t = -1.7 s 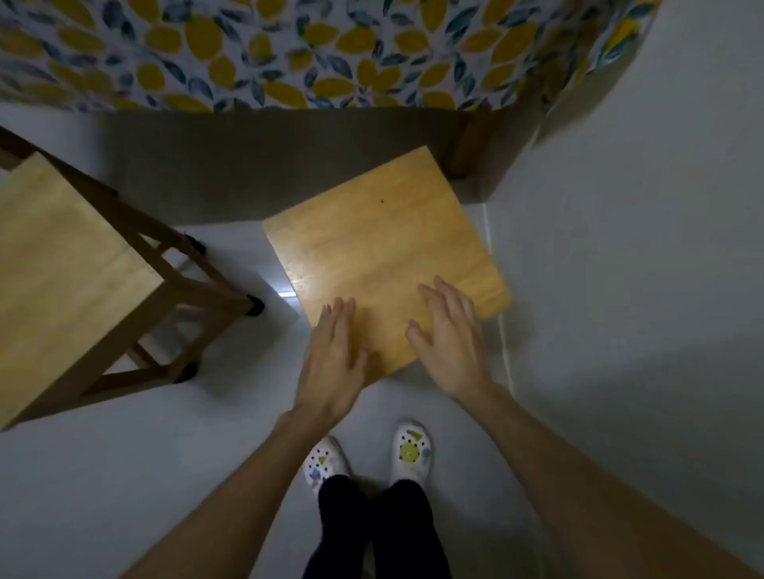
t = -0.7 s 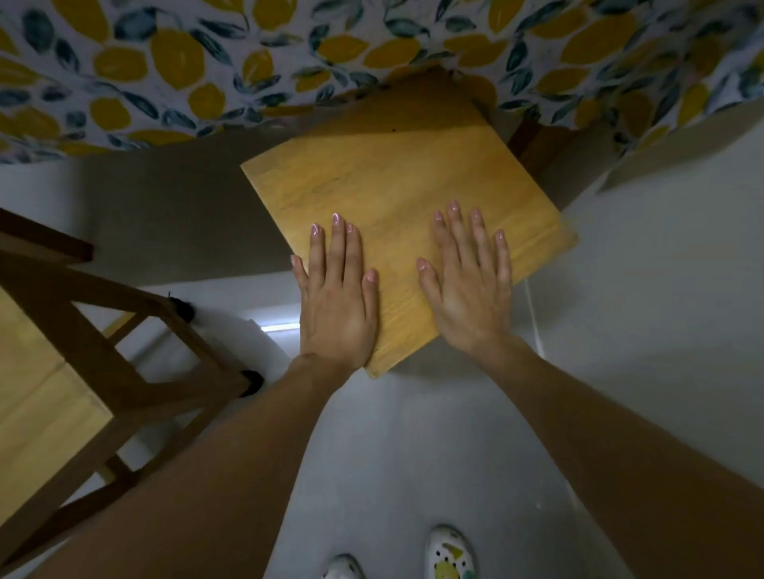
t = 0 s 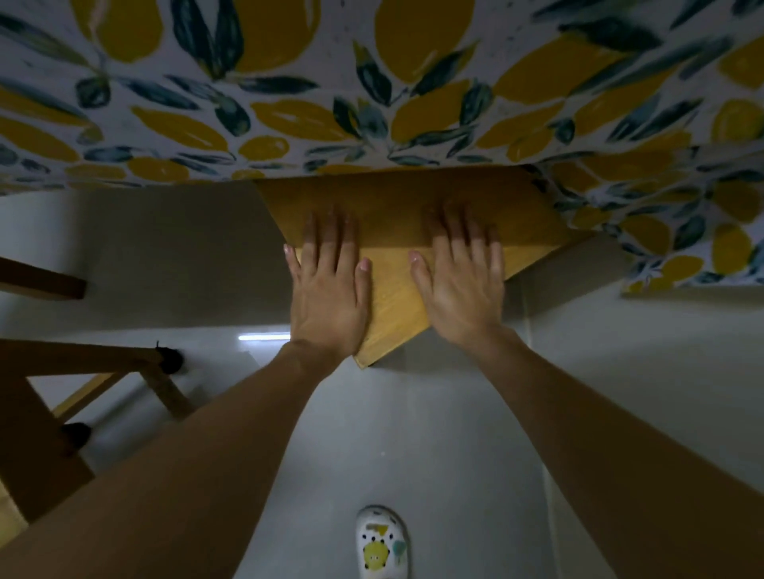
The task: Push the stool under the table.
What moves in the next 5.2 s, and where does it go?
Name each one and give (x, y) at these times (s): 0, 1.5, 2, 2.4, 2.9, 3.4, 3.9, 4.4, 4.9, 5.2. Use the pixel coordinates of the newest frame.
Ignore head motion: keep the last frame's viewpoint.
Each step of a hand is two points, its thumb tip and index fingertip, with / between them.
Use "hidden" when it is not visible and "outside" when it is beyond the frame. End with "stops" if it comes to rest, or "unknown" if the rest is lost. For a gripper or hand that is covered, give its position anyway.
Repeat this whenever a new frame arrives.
wooden stool on casters: (406, 227) (350, 281) (350, 281) (350, 281) (350, 281) (350, 281) (350, 281) hidden hidden hidden
wooden stool on casters: (54, 424) (13, 456) outside outside outside outside outside outside hidden hidden
left hand: (361, 258)/(346, 214) outside outside outside outside outside unknown
right hand: (416, 253)/(436, 216) outside outside outside outside/(11, 248) outside unknown

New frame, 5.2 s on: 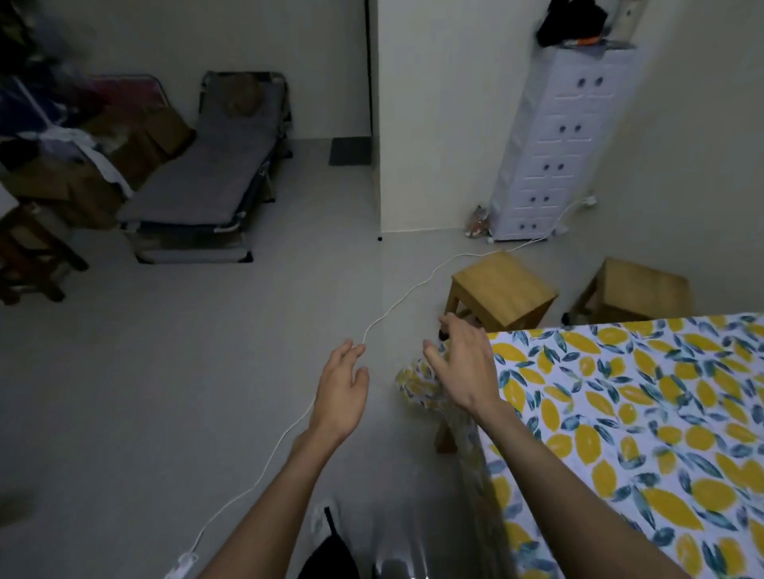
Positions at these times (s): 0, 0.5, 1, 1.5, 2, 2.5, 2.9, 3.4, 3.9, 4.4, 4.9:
wooden stool on casters: (639, 294) (639, 294) (639, 294) (639, 294) (639, 294) (639, 294) (639, 294) (639, 294) (648, 307) (677, 354) (695, 386)
left hand: (360, 366)/(361, 343) (393, 203)/(400, 197) (463, 143)/(470, 139) (516, 129)/(526, 128) (591, 129)/(604, 132) (646, 155)/(660, 162) (659, 203)/(669, 213) (643, 265)/(654, 273) (649, 279)/(658, 289) (682, 319)/(696, 330) (703, 344)/(715, 356)
right hand: (429, 342)/(442, 323) (445, 211)/(457, 206) (502, 147)/(515, 149) (545, 138)/(562, 144) (610, 138)/(632, 145) (656, 169)/(675, 180) (651, 213)/(658, 227) (629, 264)/(633, 276) (630, 284)/(637, 294) (663, 323)/(669, 337) (681, 349)/(689, 365)

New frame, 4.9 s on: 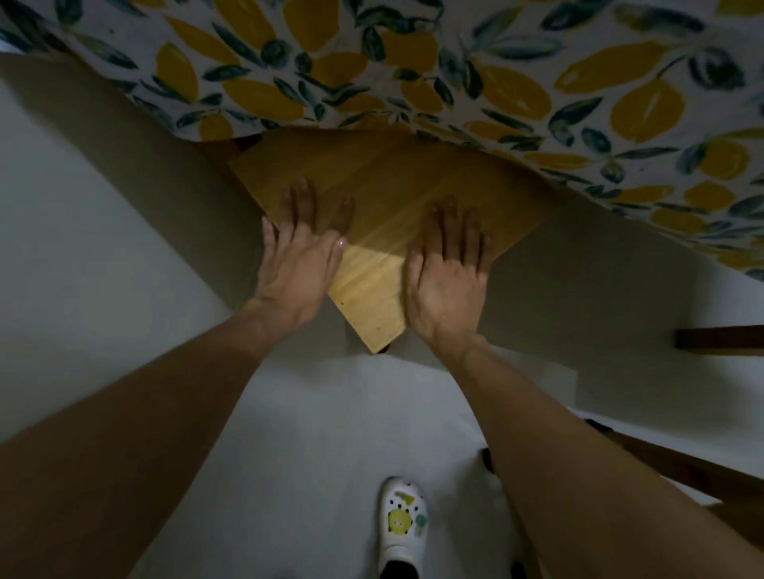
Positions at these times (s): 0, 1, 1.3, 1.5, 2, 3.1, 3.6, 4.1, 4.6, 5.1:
wooden stool on casters: (388, 203) (370, 235) (370, 235) (370, 235) (370, 235) (370, 235) (370, 235) (370, 235) (376, 234) (392, 221)
wooden stool on casters: (680, 495) (680, 495) (680, 495) (680, 495) (625, 506) (669, 301) (679, 295) (716, 313) (652, 327) (652, 327)
left hand: (340, 237)/(347, 200) (489, 574)/(490, 498) outside outside outside outside outside (763, 353)/(726, 304) (350, 224)/(342, 224) (323, 208)/(326, 168)
right hand: (419, 246)/(437, 209) (606, 570)/(644, 495) outside outside outside outside outside outside (411, 322)/(464, 263) (334, 312)/(373, 243)

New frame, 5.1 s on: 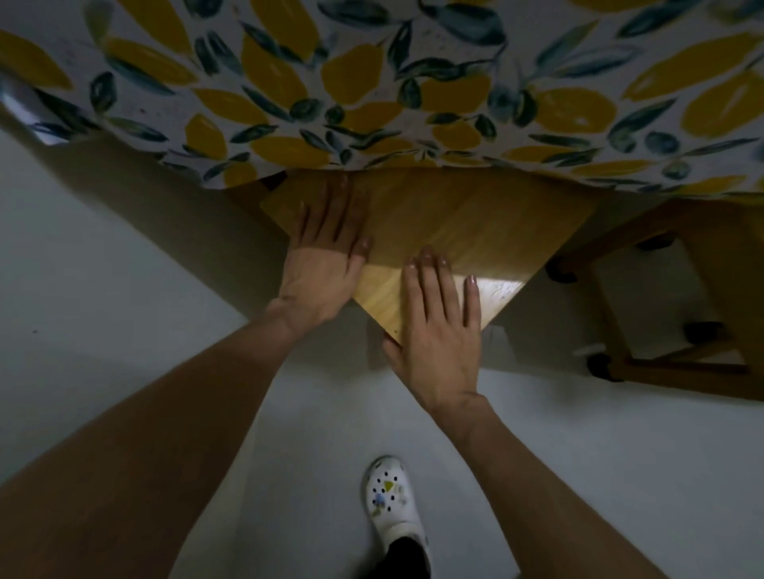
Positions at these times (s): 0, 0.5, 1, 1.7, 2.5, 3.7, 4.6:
wooden stool on casters: (424, 233) (426, 244) (389, 260) (393, 258) (381, 244) (333, 256) (333, 256)
wooden stool on casters: (692, 298) (692, 298) (692, 298) (692, 298) (692, 298) outside outside
left hand: (363, 236)/(359, 195) (366, 268)/(352, 227) (350, 331)/(323, 290) (335, 311)/(317, 264) (342, 287)/(319, 245) outside outside
right hand: (387, 339)/(418, 265) (412, 365)/(428, 284) (434, 398)/(410, 311) (377, 362)/(426, 291) (387, 333)/(427, 258) outside outside

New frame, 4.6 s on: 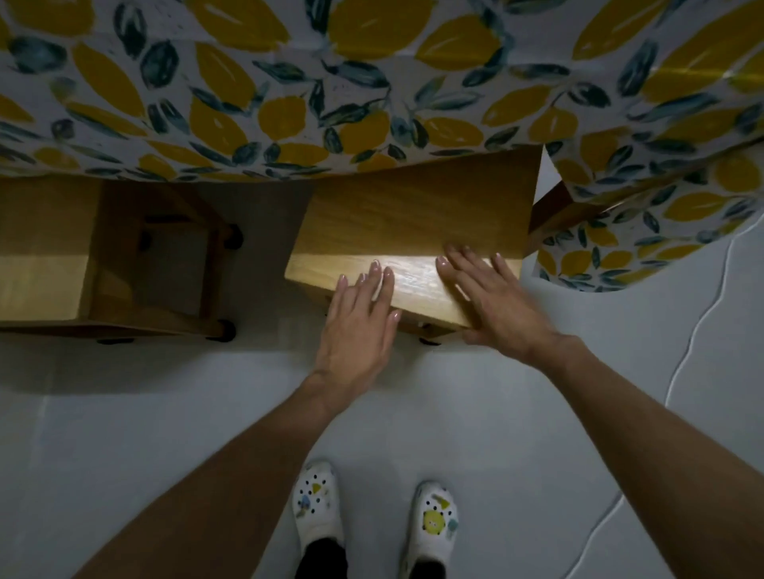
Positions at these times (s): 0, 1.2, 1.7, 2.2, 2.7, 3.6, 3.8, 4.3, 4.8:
wooden stool on casters: (418, 239) (456, 231) (450, 236) (452, 233) outside hidden hidden hidden hidden
left hand: (397, 312)/(386, 271) (423, 281)/(389, 231) (420, 285)/(387, 234) (391, 267)/(374, 235) outside unknown
right hand: (453, 332)/(443, 253) (454, 284)/(488, 222) (452, 285)/(486, 228) (459, 281)/(491, 241) unknown

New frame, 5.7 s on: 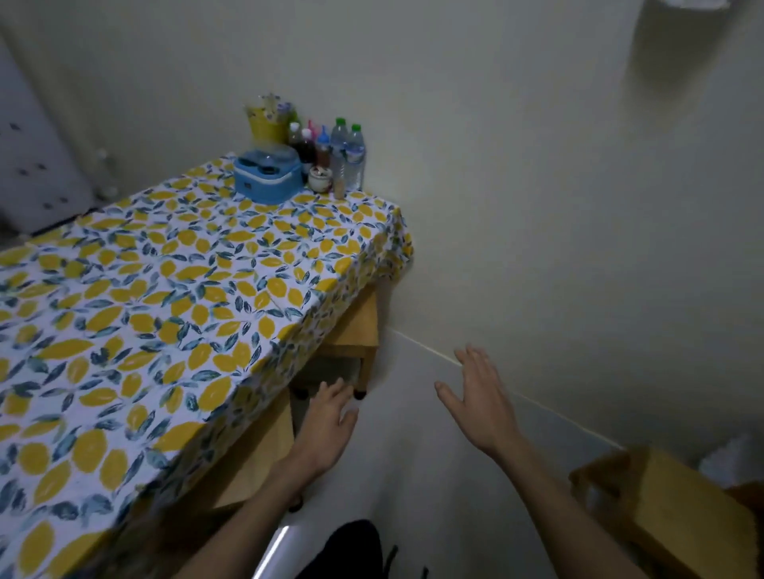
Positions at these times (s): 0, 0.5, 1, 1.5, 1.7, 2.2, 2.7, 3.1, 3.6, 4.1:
wooden stool on casters: (355, 328) (355, 328) (355, 328) (356, 319) (352, 323) (361, 325) (369, 328) (366, 320) (364, 309) (366, 309)
left hand: (355, 403)/(352, 380) (369, 327)/(354, 322) (366, 311)/(351, 312) (350, 341)/(336, 336) (349, 345)/(337, 338) (371, 353)/(359, 344) (379, 348)/(364, 341) (377, 335)/(361, 330) (371, 321)/(353, 317) (364, 331)/(349, 325)
right hand: (439, 379)/(459, 348) (410, 304)/(412, 281) (387, 295)/(378, 288) (360, 351)/(349, 331) (357, 355)/(346, 331) (381, 353)/(363, 335) (395, 339)/(386, 325) (386, 329)/(376, 313) (378, 314)/(367, 301) (376, 313)/(367, 300)

